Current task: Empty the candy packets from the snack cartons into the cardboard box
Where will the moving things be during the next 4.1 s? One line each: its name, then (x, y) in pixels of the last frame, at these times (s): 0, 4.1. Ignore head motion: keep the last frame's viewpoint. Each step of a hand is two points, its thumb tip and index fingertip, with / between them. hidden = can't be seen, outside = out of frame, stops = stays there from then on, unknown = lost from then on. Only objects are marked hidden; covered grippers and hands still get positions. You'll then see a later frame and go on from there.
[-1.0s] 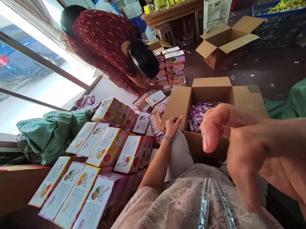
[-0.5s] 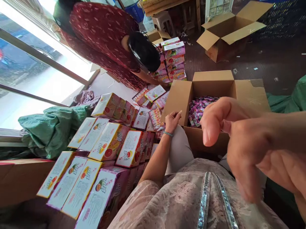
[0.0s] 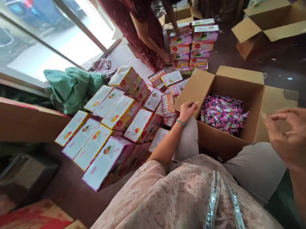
pink and yellow grapefruit snack carton: (168, 106) (228, 82)
left hand: (196, 102)/(195, 107) (210, 70)/(222, 76)
right hand: (264, 120)/(269, 125) (258, 95)/(266, 86)

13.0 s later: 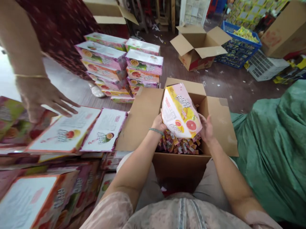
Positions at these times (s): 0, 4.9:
purple passion fruit snack carton: (105, 130) (189, 163)
right hand: (208, 114)/(195, 115) (174, 154)/(184, 141)

